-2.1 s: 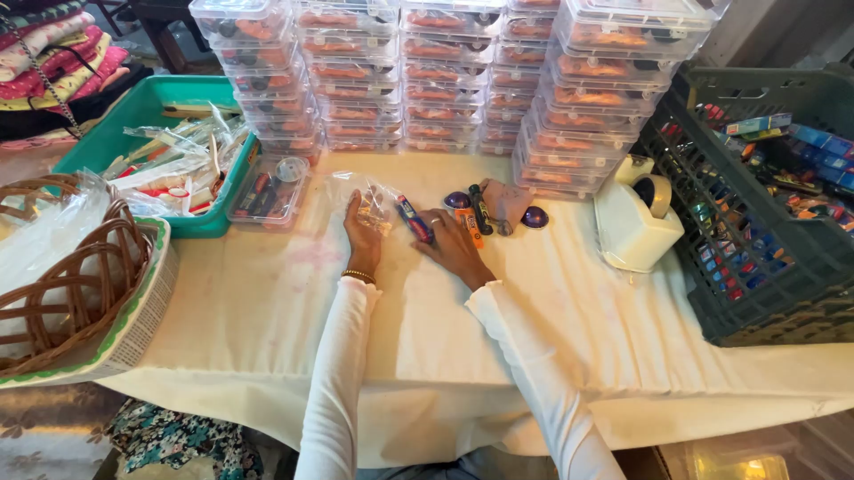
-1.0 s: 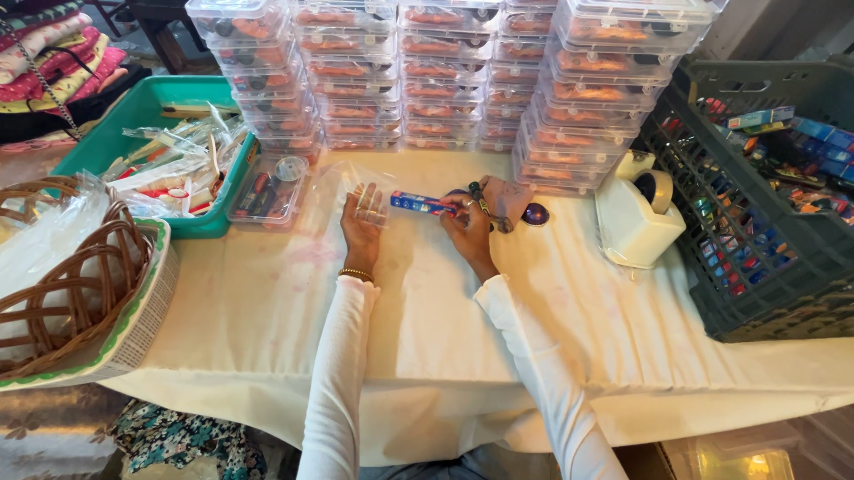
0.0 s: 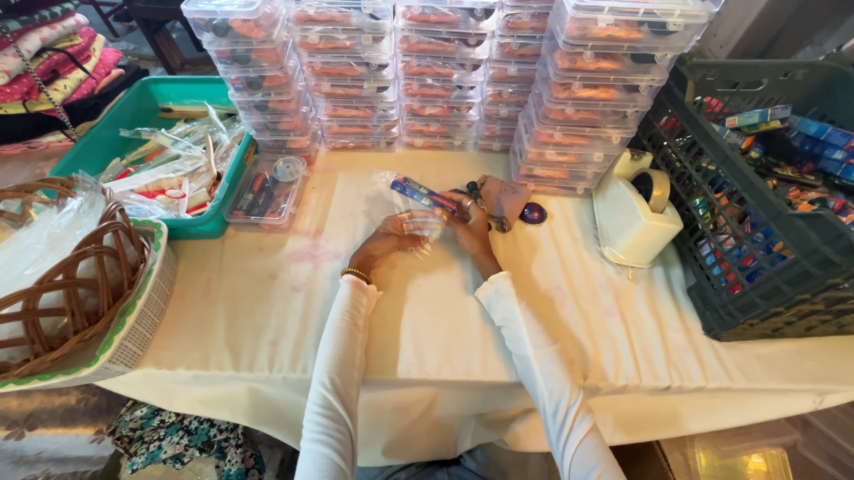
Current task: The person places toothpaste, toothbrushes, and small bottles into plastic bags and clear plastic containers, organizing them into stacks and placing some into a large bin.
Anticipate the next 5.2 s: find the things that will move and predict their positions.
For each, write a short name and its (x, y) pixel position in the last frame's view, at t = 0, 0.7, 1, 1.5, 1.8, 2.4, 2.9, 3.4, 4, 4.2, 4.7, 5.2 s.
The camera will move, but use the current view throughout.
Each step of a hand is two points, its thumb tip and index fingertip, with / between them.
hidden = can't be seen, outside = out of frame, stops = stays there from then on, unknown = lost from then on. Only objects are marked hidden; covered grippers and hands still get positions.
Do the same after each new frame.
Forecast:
small blue and red toothpaste box: (427, 197) (422, 203) (429, 199) (412, 206) (406, 206) (399, 205) (405, 209) (417, 206) (372, 178) (328, 175) (334, 174) (373, 183)
clear plastic bag: (411, 209) (416, 211) (423, 219) (407, 219) (402, 224) (397, 223) (405, 230) (418, 228) (385, 194) (345, 188) (352, 186) (380, 200)
small dark green bottle: (476, 195) (476, 195) (476, 195) (476, 195) (476, 195) (476, 195) (476, 195) (476, 195) (476, 195) (465, 199) (471, 205) (495, 191)
left hand: (425, 239)/(433, 214) (372, 192)/(373, 184) (398, 226)/(395, 200) (390, 211)/(388, 194) (389, 214)/(387, 205) (383, 204)/(388, 204) (395, 214)/(397, 209) (390, 208)/(393, 207) (356, 197)/(355, 194) (320, 198)/(327, 191) (327, 196)/(333, 189) (354, 196)/(355, 189)
right hand: (437, 212)/(442, 195) (437, 216)/(451, 200) (440, 205)/(456, 192) (424, 222)/(443, 200) (433, 217)/(441, 201) (431, 214)/(453, 214) (433, 216)/(441, 199) (439, 214)/(447, 198) (477, 191)/(481, 186) (473, 199)/(486, 198) (468, 213)/(487, 205) (482, 189)/(515, 175)

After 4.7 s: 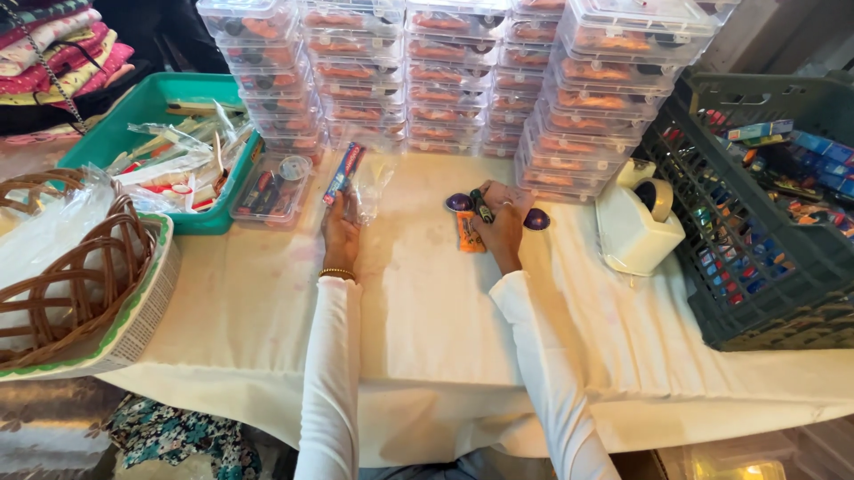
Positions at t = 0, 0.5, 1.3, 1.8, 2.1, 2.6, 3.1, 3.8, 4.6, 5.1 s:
small blue and red toothpaste box: (343, 173) (382, 182) (402, 210) stops
clear plastic bag: (360, 185) (388, 200) (410, 225) (404, 223) (405, 225) (404, 224) (403, 221) (404, 227) (412, 230) (400, 226)
small dark green bottle: (482, 207) (506, 194) (445, 214) (406, 221) (407, 227) (403, 218) stops
orange soap packet: (468, 232) (468, 232) (468, 232) (468, 232) (468, 232) (468, 232) (468, 232) (466, 226) (465, 220) (446, 237)
left hand: (335, 194)/(341, 188) (363, 196)/(363, 189) (388, 210)/(372, 198) (377, 220)/(366, 206) (380, 210)/(365, 197) (392, 219)/(373, 203) (393, 220)/(369, 194) (422, 249)/(419, 209) (418, 221)/(404, 204) (366, 211)/(359, 201)
right hand: (475, 216)/(494, 209) (490, 192)/(523, 179) (457, 207)/(468, 198) (427, 226)/(439, 221) (433, 233)/(426, 226) (424, 234)/(429, 228) (435, 231)/(431, 214) (454, 218)/(450, 215) (487, 199)/(495, 200) (457, 213)/(462, 209)

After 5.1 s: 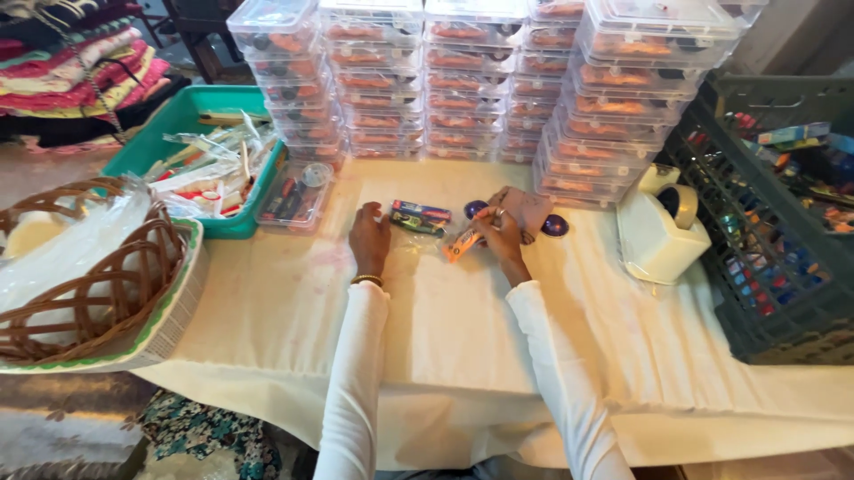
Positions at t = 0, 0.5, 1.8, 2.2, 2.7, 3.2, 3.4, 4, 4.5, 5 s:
orange soap packet: (463, 243) (456, 244) (417, 239) (406, 237) (406, 237) (406, 237) (406, 237) (406, 237) (406, 237) (394, 242)
left hand: (385, 217)/(378, 207) (386, 218)/(380, 207) (383, 219)/(377, 212) (392, 213)/(381, 203) (443, 241)/(436, 210) (456, 272)/(441, 212) (456, 272)/(443, 211) (489, 286)/(480, 234) (467, 268)/(462, 246) (459, 237)/(460, 231)
right hand: (474, 219)/(479, 215) (469, 220)/(474, 216) (439, 252)/(436, 241) (447, 251)/(445, 242) (479, 217)/(477, 213) (459, 222)/(478, 231) (448, 251)/(470, 251) (484, 220)/(492, 205) (493, 222)/(496, 200) (493, 231)/(492, 197)

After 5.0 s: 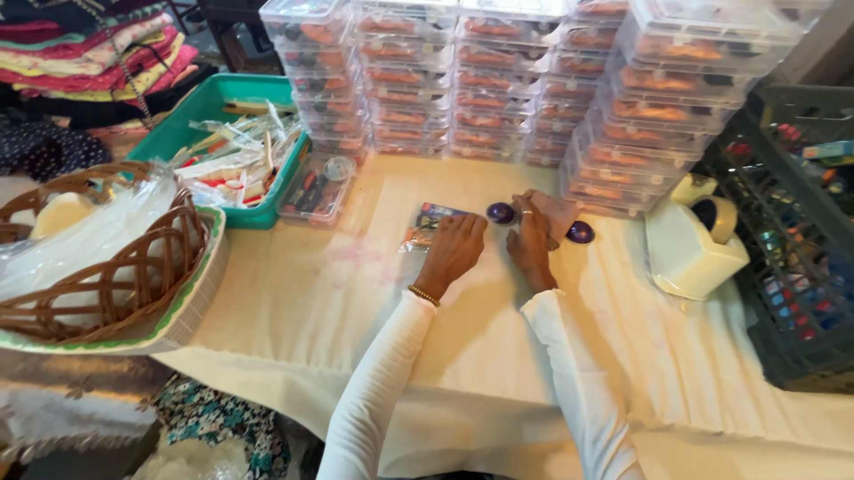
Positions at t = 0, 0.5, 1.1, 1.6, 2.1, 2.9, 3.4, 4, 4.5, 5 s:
small blue and red toothpaste box: (446, 212) (495, 209) (501, 212) (501, 218) (499, 220) (498, 226) (500, 228) (499, 231) (488, 239) (482, 211)
clear plastic bag: (428, 229) (478, 206) (476, 210) (480, 213) (479, 215) (477, 220) (478, 223) (477, 226) (469, 231) (465, 210)
small dark green bottle: (431, 223) (481, 211) (484, 213) (484, 216) (481, 221) (481, 224) (482, 229) (481, 230) (472, 236) (467, 210)
orange soap packet: (418, 239) (442, 231) (467, 222) (468, 224) (466, 227) (463, 230) (465, 232) (463, 233) (454, 233) (450, 213)
left hand: (480, 236)/(482, 230) (467, 181)/(467, 176) (444, 185)/(441, 174) (457, 194)/(457, 189) (449, 192)/(449, 183) (441, 196)/(444, 191) (436, 192)/(447, 202) (454, 199)/(445, 187) (445, 198)/(443, 187) (432, 212)/(439, 204)
right hand: (514, 231)/(515, 197) (497, 209)/(512, 192) (506, 202)/(510, 187) (519, 197)/(521, 189) (520, 197)/(520, 190) (519, 201)/(514, 198) (518, 206)/(516, 209) (515, 201)/(533, 187) (508, 216)/(515, 196) (499, 225)/(498, 216)

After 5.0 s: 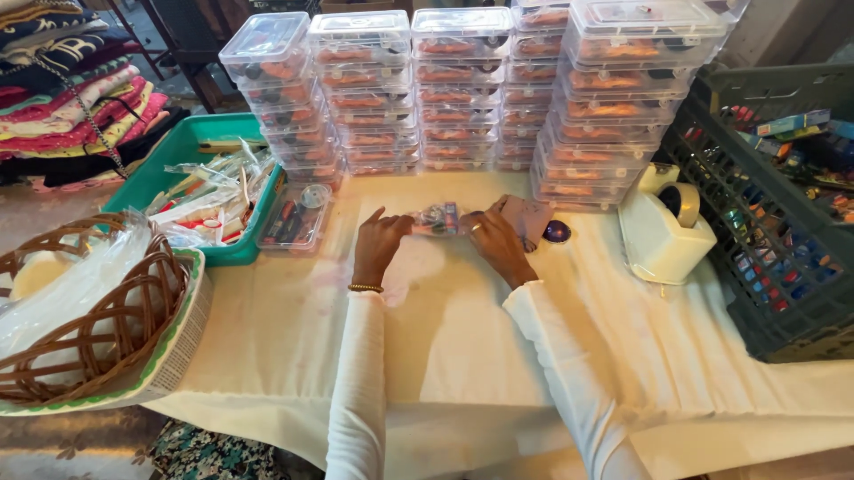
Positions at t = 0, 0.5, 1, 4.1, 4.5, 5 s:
left hand: (404, 225)/(410, 217) (415, 240)/(420, 237) (409, 248)/(418, 242) (394, 225)/(389, 215) (348, 212)/(366, 201) (416, 231)/(396, 196)

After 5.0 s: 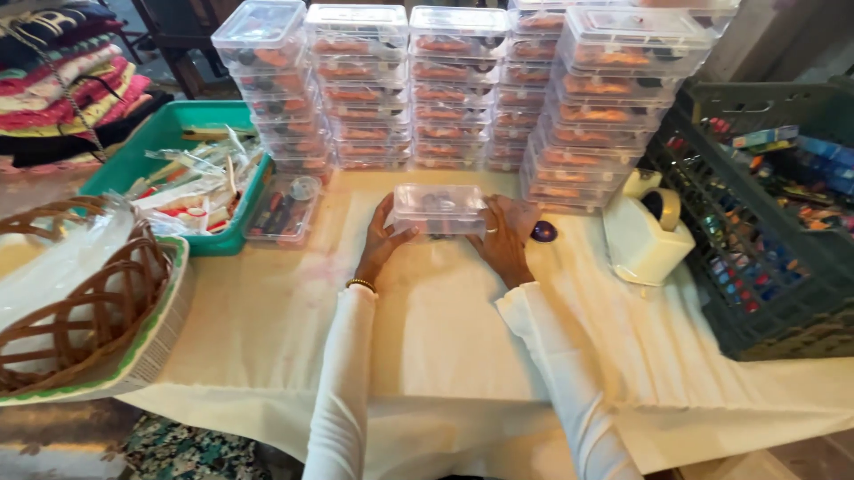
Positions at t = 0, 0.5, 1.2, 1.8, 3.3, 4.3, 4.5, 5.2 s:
small blue and red toothpaste box: (450, 217) (450, 217) (450, 217) (450, 217) (450, 217) (450, 217) (450, 217) (485, 214)
clear plastic bag: (434, 221) (434, 221) (434, 221) (434, 221) (434, 221) (434, 221) (434, 221) (473, 224)
small dark green bottle: (438, 219) (438, 219) (438, 219) (438, 219) (438, 219) (438, 219) (438, 219) (475, 222)
orange soap packet: (420, 223) (420, 223) (420, 223) (420, 223) (420, 223) (420, 223) (420, 223) (460, 233)
clear plastic box with hinged lid: (438, 211) (424, 213) (429, 214) (431, 218) (407, 208) (379, 204) (379, 204) (390, 218)
left hand: (415, 227)/(394, 193) (368, 210)/(359, 204) (432, 246)/(406, 201) (438, 245)/(428, 217) (409, 228)/(398, 198) (337, 221)/(377, 192) (333, 225)/(375, 195) (375, 215)/(347, 205)
right hand: (466, 235)/(481, 209) (454, 231)/(477, 198) (452, 241)/(466, 209) (459, 226)/(479, 208) (472, 232)/(473, 226) (459, 237)/(479, 244) (461, 236)/(474, 241) (504, 214)/(514, 212)

